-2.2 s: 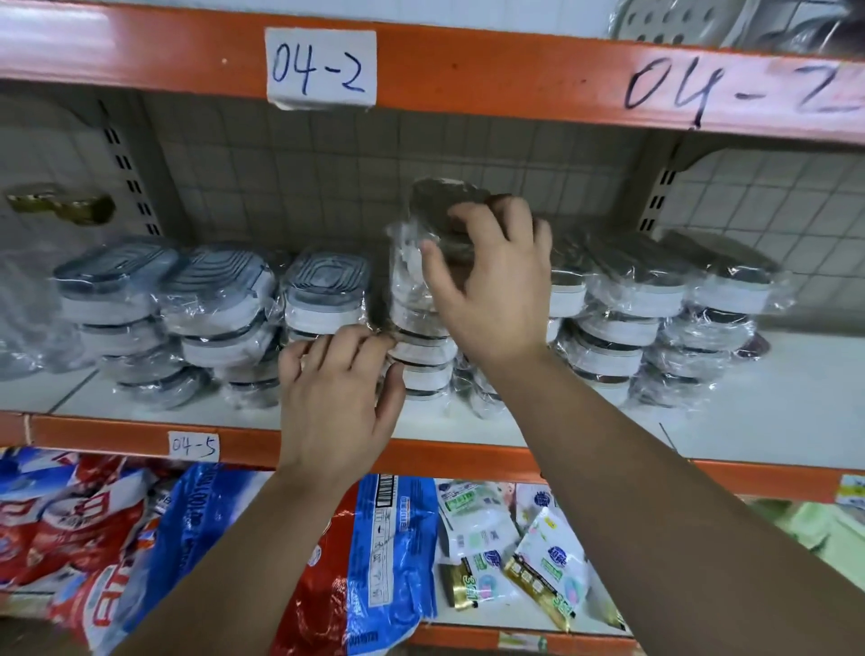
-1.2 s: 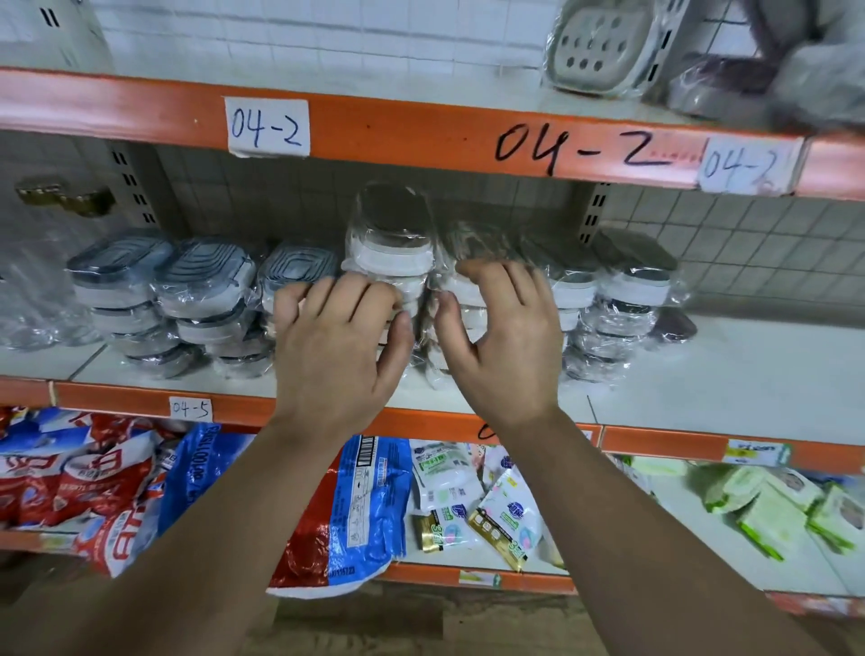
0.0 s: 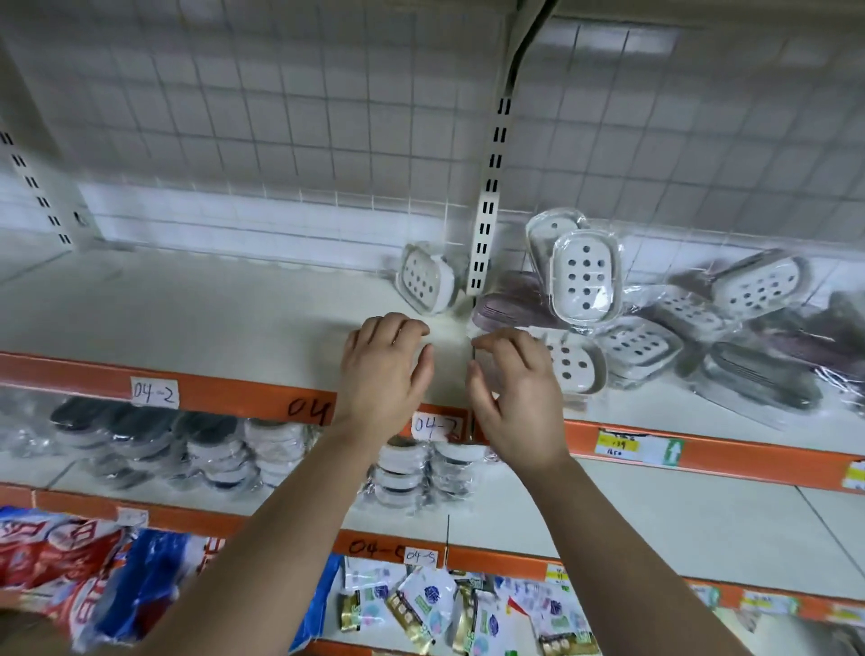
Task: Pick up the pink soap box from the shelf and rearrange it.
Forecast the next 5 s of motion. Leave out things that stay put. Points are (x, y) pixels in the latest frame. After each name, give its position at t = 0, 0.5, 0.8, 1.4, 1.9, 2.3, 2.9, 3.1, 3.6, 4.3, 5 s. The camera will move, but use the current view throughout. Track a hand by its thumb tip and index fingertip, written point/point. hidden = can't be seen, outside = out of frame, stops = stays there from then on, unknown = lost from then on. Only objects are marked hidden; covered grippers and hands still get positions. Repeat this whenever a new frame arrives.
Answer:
gray soap box in plastic wrap: (424, 280) (417, 266) (417, 264) (390, 305) (374, 309) (368, 313) (322, 309) (322, 310) (325, 311) (328, 313) (332, 342)
pink soap box in plastic wrap: (565, 363) (565, 363) (565, 363) (565, 363) (539, 361) (501, 360) (402, 333) (401, 328) (409, 313) (411, 321) (437, 356)
left hand: (424, 347)/(419, 337) (461, 284)/(474, 256) (438, 283)/(451, 259) (387, 333)/(391, 313) (392, 325)/(366, 320) (385, 334)/(359, 325) (329, 324)/(307, 321) (328, 325)/(306, 321) (328, 323)/(320, 308) (327, 324)/(322, 315) (331, 364)/(325, 351)
right hand: (478, 360)/(476, 346) (462, 339)/(458, 326) (462, 338)/(459, 329) (457, 339)/(454, 330) (523, 352)/(530, 346) (486, 387)/(490, 356) (403, 337)/(412, 322) (398, 328)/(413, 321) (409, 299)/(419, 270) (412, 327)/(432, 311) (408, 378)/(432, 347)

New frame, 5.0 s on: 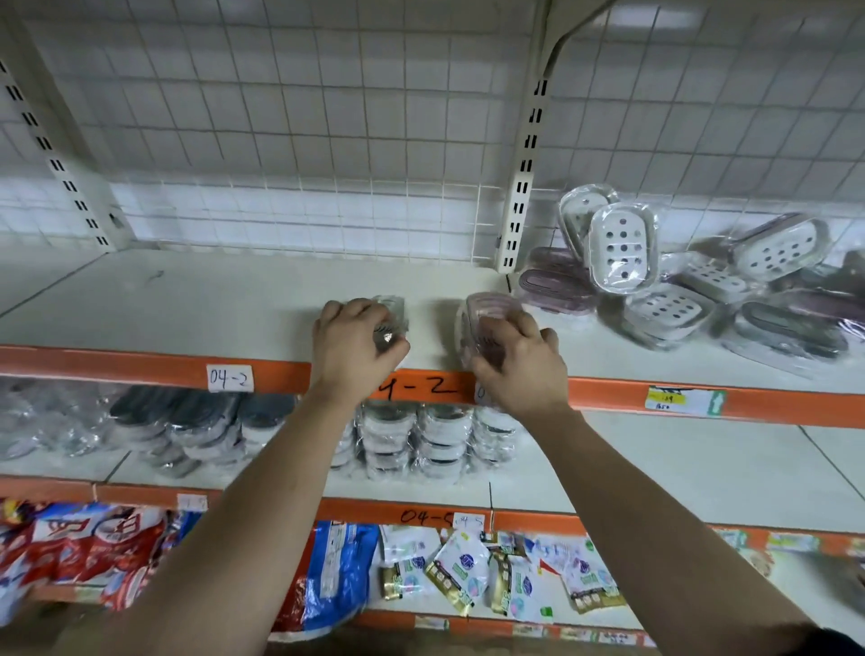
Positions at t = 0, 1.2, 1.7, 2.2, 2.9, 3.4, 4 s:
gray soap box in plastic wrap: (378, 325) (402, 451) (391, 387) (389, 390) (402, 399) stops
pink soap box in plastic wrap: (489, 330) (482, 499) (471, 502) (486, 506) (593, 495) (556, 421) (525, 405)
left hand: (401, 341)/(387, 330) (422, 479)/(413, 454) (410, 400)/(395, 388) (410, 412)/(402, 391) (537, 483)/(533, 475) (544, 485)/(540, 476) (534, 490)/(531, 484)
right hand: (470, 351)/(488, 322) (483, 536)/(489, 506) (472, 536)/(476, 509) (486, 538)/(492, 514) (591, 524)/(596, 501) (557, 441)/(559, 427) (525, 421)/(519, 409)

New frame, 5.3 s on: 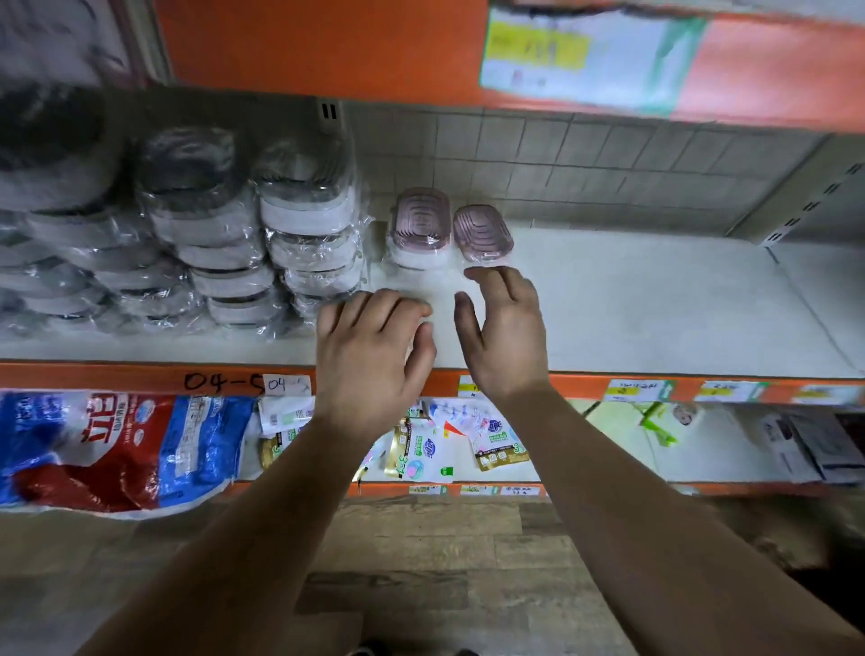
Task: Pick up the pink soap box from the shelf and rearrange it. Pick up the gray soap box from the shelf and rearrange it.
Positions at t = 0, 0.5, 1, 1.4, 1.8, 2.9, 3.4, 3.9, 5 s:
gray soap box in plastic wrap: hidden outside outside outside outside outside outside outside (268, 189)
gray soap box in plastic wrap: hidden outside outside outside outside outside outside outside (572, 291)
left hand: (419, 318)/(419, 312) (525, 272)/(504, 281) outside outside outside outside outside outside (309, 303)/(226, 196)
right hand: (466, 291)/(469, 275) (690, 276)/(651, 250) outside outside outside outside outside outside (551, 375)/(600, 304)

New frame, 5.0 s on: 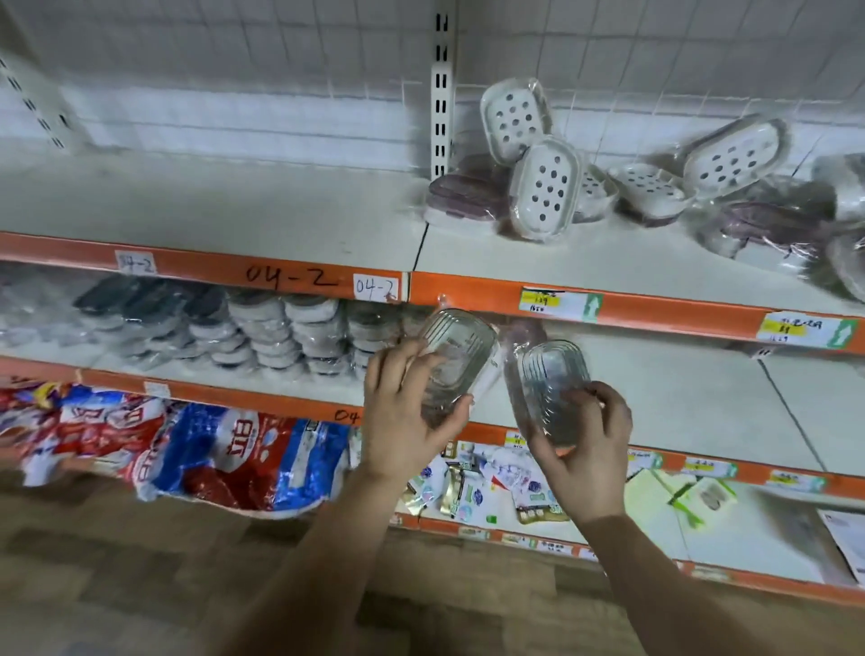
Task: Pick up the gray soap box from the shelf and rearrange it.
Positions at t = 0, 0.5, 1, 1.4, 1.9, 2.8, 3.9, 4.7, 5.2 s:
gray soap box in plastic wrap: (450, 356) (366, 375) (363, 323) (367, 310) (364, 300) (365, 310) stops
gray soap box in plastic wrap: (551, 390) (455, 386) (447, 375) (449, 373) (452, 373) (425, 319) (419, 315) (419, 315) hidden
left hand: (462, 390)/(438, 356) (380, 395)/(362, 377) (380, 332)/(362, 321) (388, 317)/(369, 302) (382, 300)/(364, 287) (385, 371)/(383, 367) (385, 387)/(386, 383) (470, 368)/(467, 366) (529, 294)/(522, 294)
right hand: (536, 422)/(560, 396) (444, 401)/(464, 387) (441, 386)/(457, 376) (444, 383)/(461, 374) (449, 382)/(465, 373) (420, 318)/(440, 316) (419, 335)/(438, 316) (531, 370)/(539, 363) (648, 295)/(643, 284)

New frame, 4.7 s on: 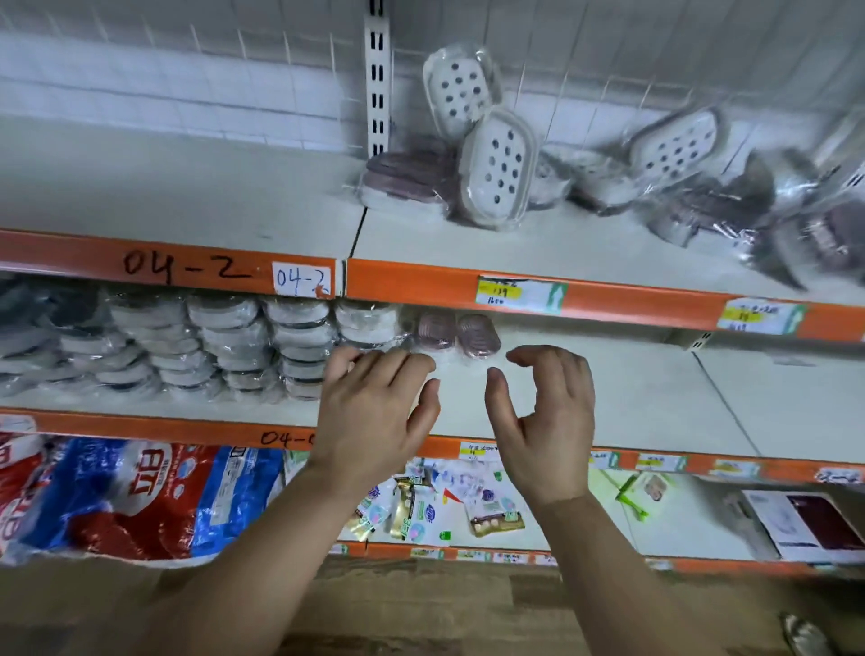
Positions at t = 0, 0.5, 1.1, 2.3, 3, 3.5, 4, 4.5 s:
pink soap box in plastic wrap: (406, 187) (406, 187) (406, 170) (416, 183) (424, 190) (419, 190) (456, 213) (505, 352)
pink soap box in plastic wrap: (497, 166) (497, 166) (500, 162) (528, 179) (524, 208) (528, 209) (583, 238) (651, 371)
left hand: (426, 372)/(421, 370) (497, 276)/(487, 278) (437, 165)/(427, 172) (423, 180)/(421, 183) (421, 197)/(417, 190) (422, 206)/(406, 191) (487, 225)/(455, 207) (535, 394)/(486, 351)
right hand: (500, 371)/(507, 362) (637, 273)/(626, 263) (530, 156)/(523, 150) (544, 171)/(542, 124) (546, 227)/(547, 207) (542, 224)/(547, 210) (589, 246)/(598, 237) (646, 416)/(666, 378)

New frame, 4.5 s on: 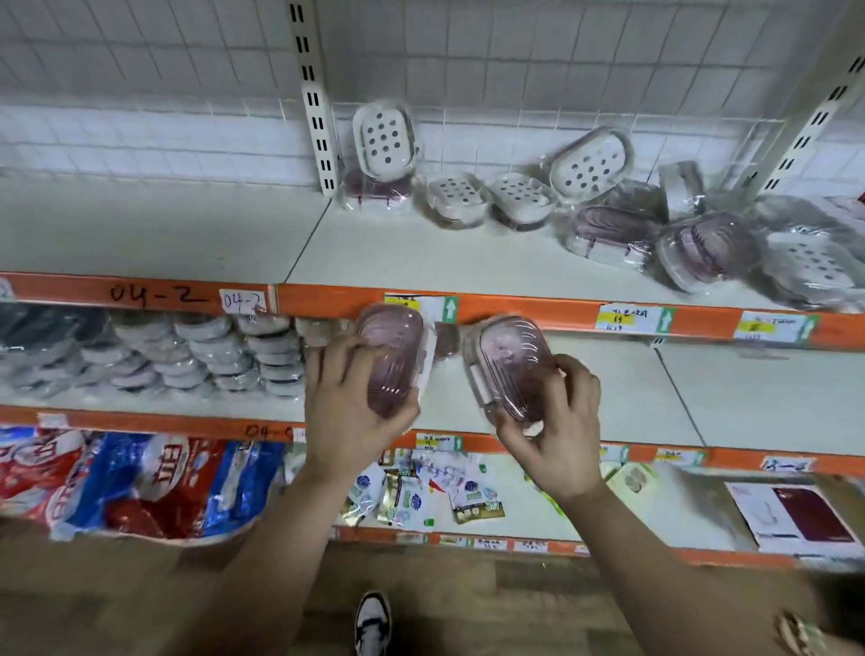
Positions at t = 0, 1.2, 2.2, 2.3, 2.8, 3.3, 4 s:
pink soap box in plastic wrap: (392, 357) (397, 379) stops
pink soap box in plastic wrap: (510, 371) (453, 411) (433, 332) (434, 335) (438, 338) (438, 338) hidden
left hand: (407, 390)/(376, 357) (413, 389)/(397, 395) (376, 407)/(370, 412) (375, 406)/(368, 414) (378, 414)/(371, 419) (396, 391)/(392, 401) (344, 219)/(345, 229)
right hand: (502, 407)/(528, 376) (454, 424)/(470, 418) (431, 336)/(446, 332) (429, 341)/(443, 335) (440, 384)/(448, 376) (469, 386)/(470, 379) (456, 231)/(456, 236)

